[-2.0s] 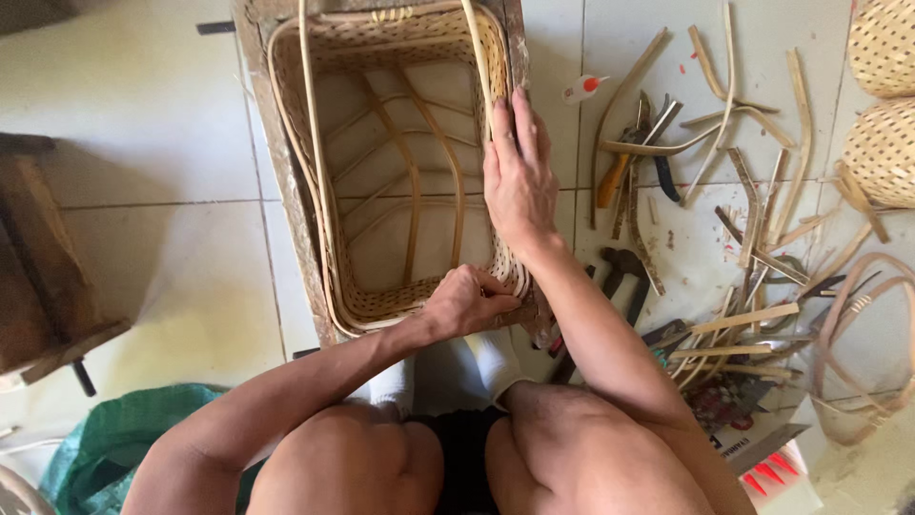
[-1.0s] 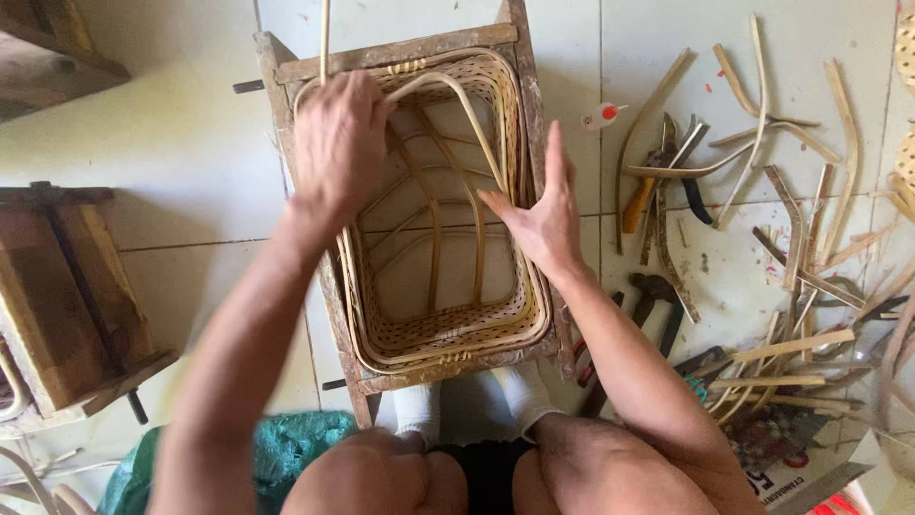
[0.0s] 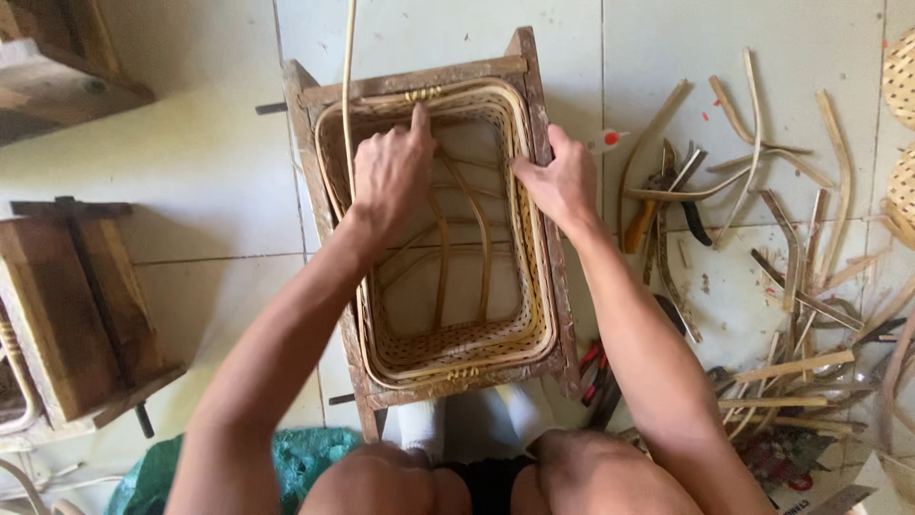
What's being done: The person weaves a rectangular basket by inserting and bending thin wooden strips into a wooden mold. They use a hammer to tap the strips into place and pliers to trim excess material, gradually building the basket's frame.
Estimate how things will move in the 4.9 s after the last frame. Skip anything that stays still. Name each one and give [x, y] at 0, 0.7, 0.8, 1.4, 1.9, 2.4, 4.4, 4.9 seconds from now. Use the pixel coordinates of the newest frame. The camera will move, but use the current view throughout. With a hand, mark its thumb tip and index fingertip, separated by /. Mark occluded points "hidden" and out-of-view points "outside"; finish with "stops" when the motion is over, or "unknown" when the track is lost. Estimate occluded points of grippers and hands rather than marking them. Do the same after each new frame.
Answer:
short pale bowed rattan strip: [756, 146] [756, 146] [756, 146] [756, 146] [756, 146] [756, 146] [562, 189] [552, 198]
left hand: [424, 125]/[415, 109] [478, 102]/[436, 29] [477, 100]/[433, 28] [475, 101]/[435, 52] [478, 104]/[439, 61] [467, 95]/[432, 69] [473, 81]/[436, 24] [466, 82]/[433, 38]
right hand: [523, 159]/[541, 160] [504, 115]/[537, 82] [505, 123]/[526, 102] [493, 120]/[537, 87] [500, 108]/[519, 89] [531, 136]/[563, 86] [559, 130]/[561, 85] [546, 144]/[550, 107]

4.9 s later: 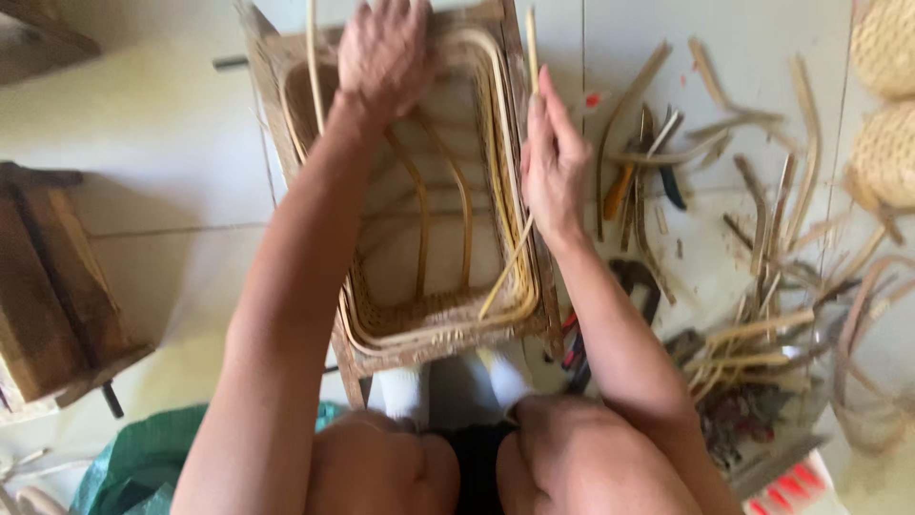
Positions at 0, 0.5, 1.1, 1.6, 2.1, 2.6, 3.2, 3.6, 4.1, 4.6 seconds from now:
long pale rattan rim strip: [440, 329] [441, 335] [451, 326] [457, 311] [450, 316] [453, 328] [448, 315] [455, 325] stops
short pale bowed rattan strip: [539, 172] [510, 192] [513, 168] stops
left hand: [452, 55]/[419, 8] [456, 61]/[418, 21] [390, 68]/outside [321, 109]/[286, 50] [320, 125]/[287, 64] [314, 143]/[277, 74] [325, 110]/[235, 77] [308, 101]/[261, 68] [309, 109]/[259, 69] [308, 103]/[249, 62]
right hand: [534, 115]/[538, 78] [486, 116]/[488, 86] [460, 177]/[473, 136] [372, 337]/[376, 322] [364, 338]/[377, 335] [328, 2]/outside [356, 50]/[373, 59] [347, 43]/[360, 46] [314, 57]/[310, 47] [352, 265]/[378, 282]

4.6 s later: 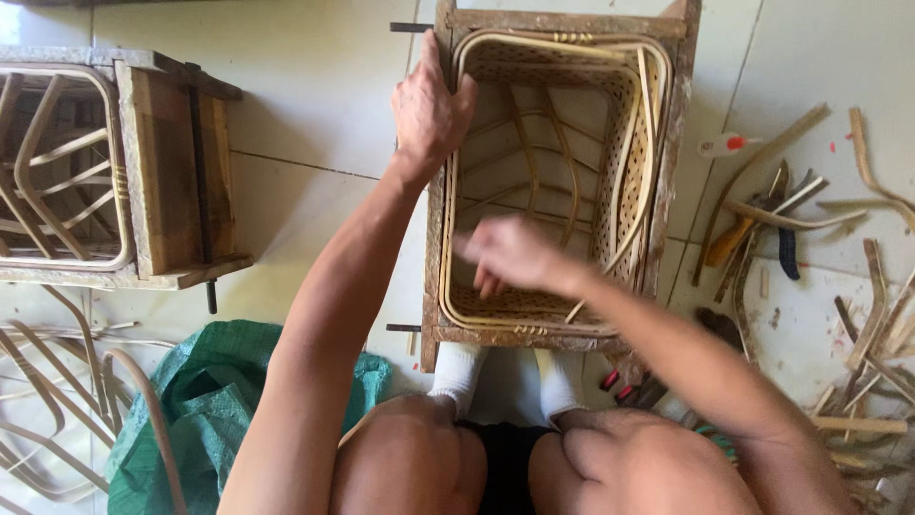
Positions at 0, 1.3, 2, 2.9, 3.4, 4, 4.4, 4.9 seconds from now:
long pale rattan rim strip: [529, 323] [526, 323] [530, 320] [521, 315] [505, 310] [508, 314] [520, 312] [526, 312]
curved rattan offcut: [796, 223] [796, 223] [796, 223] [796, 223] [796, 223] [796, 223] [811, 221] outside
left hand: [464, 78]/[427, 28] [464, 79]/[426, 24] [488, 63]/outside [540, 58]/[553, 52] [527, 39]/[528, 44] [528, 42]/[538, 41] [555, 41]/[559, 44] [541, 49]/[553, 47]
right hand: [462, 239]/[477, 262] [600, 56]/[602, 45] [600, 49]/[607, 57] [613, 86]/[638, 50] [762, 315]/[778, 307] [710, 253]/[770, 247] [757, 202]/[771, 218] [803, 265]/[881, 257]

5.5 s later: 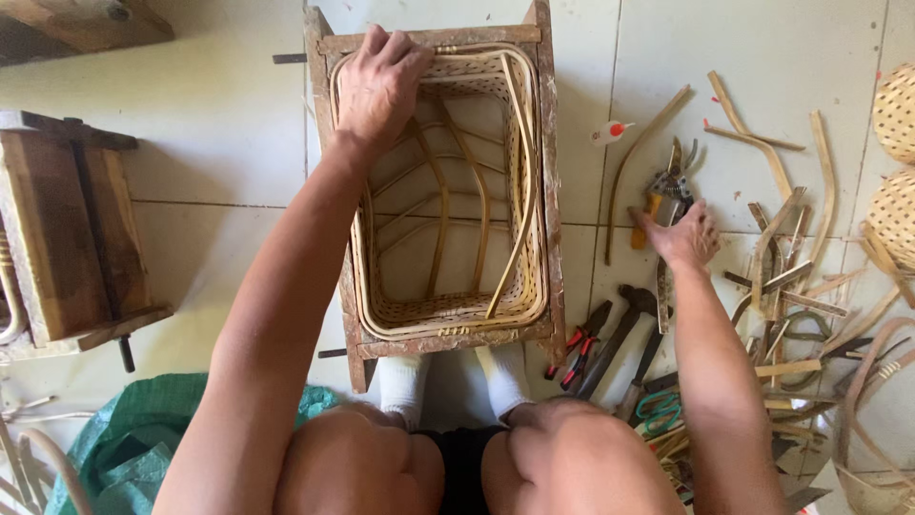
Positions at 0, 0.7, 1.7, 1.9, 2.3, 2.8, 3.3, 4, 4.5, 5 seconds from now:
pruning shears with yellow and black handles: [669, 193] [763, 221] [461, 142] [459, 132] [460, 128] [461, 130] [455, 123] [716, 187] [685, 215] [685, 222]
left hand: [417, 58]/[429, 49] [417, 54]/[434, 38] [421, 56]/[434, 40] [419, 58]/[434, 37] [412, 59]/[434, 36] [415, 55]/[436, 37] [411, 60]/[438, 32] [403, 65]/[468, 48] [444, 49]/[460, 46] [443, 59]/[452, 51]
right hand: [632, 215]/[708, 200] [707, 235]/[710, 210] [440, 163]/[446, 143] [439, 154]/[446, 151] [440, 151]/[449, 139] [442, 148]/[446, 129] [439, 144]/[447, 140] [688, 197]/[727, 185] [667, 184]/[710, 158] [501, 87]/[513, 55]

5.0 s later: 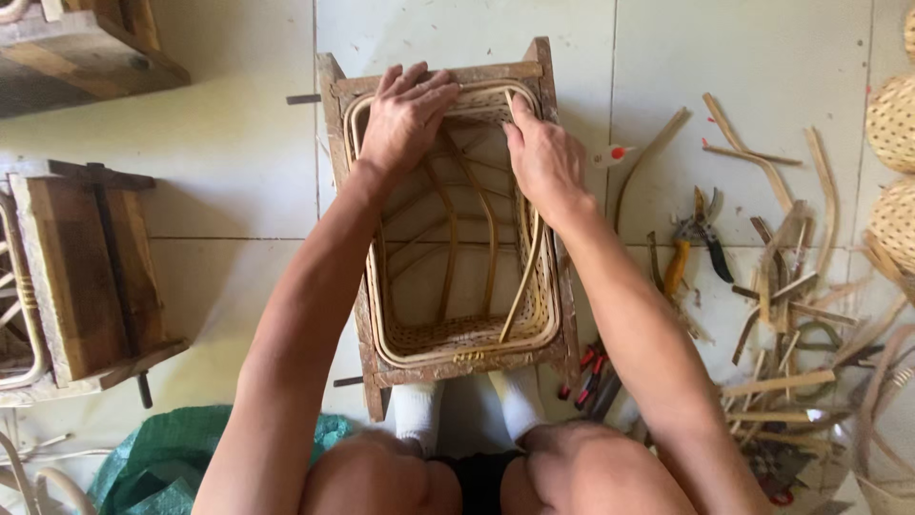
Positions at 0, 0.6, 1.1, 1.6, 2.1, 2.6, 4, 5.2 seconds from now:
long pale rattan rim strip: [469, 351] [463, 349] [467, 353] [476, 340] [479, 340] [478, 340] [473, 352] [493, 337]
short pale bowed rattan strip: [540, 222] [681, 168] [685, 196] stops
left hand: [448, 96]/[457, 87] [442, 97]/[457, 84] [441, 115]/[454, 93] [457, 123]/[458, 109] [452, 135]/[457, 118] [447, 136]/[458, 122] [458, 134]/[457, 127] [454, 117]/[442, 125]
right hand: [506, 120]/[516, 89] [640, 149]/[663, 119] [467, 91]/[451, 102] [481, 103]/[483, 116] [481, 103]/[484, 114] [480, 104]/[481, 116] [524, 122]/[572, 82] [576, 308]/[578, 318]

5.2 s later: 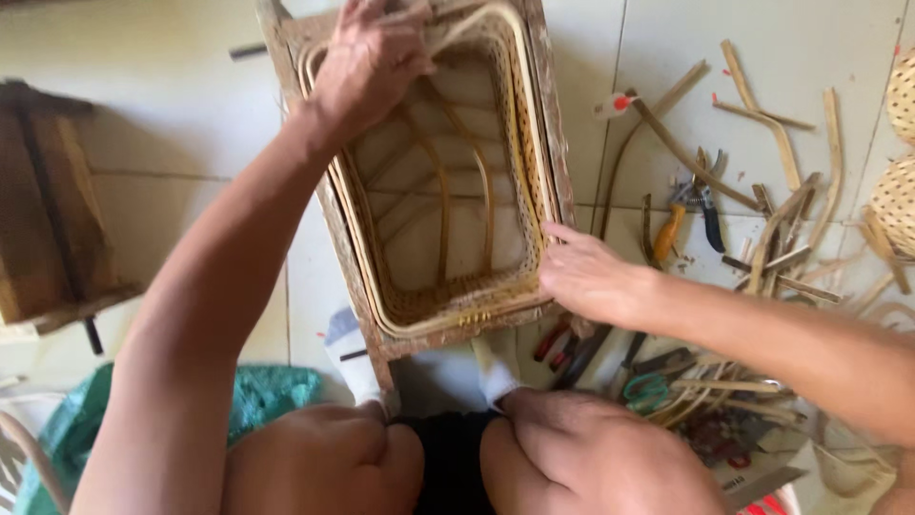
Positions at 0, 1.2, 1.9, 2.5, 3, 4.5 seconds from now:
long pale rattan rim strip: [469, 312] [488, 313] [484, 316] [478, 321] stops
hammer with dark handle: [589, 351] [589, 351] [589, 351] [692, 354] [678, 338] [582, 361]
left hand: [434, 53]/[420, 63] [422, 65]/[407, 57] [417, 76]/[410, 70] [423, 77]/[405, 77] [413, 75]/[398, 78] [417, 66]/[402, 68]
right hand: [562, 283]/[565, 294] [410, 341]/[415, 333] [624, 316]/[633, 321] [672, 349]/[672, 326] [581, 299]/[584, 268] [562, 325]/[560, 298]

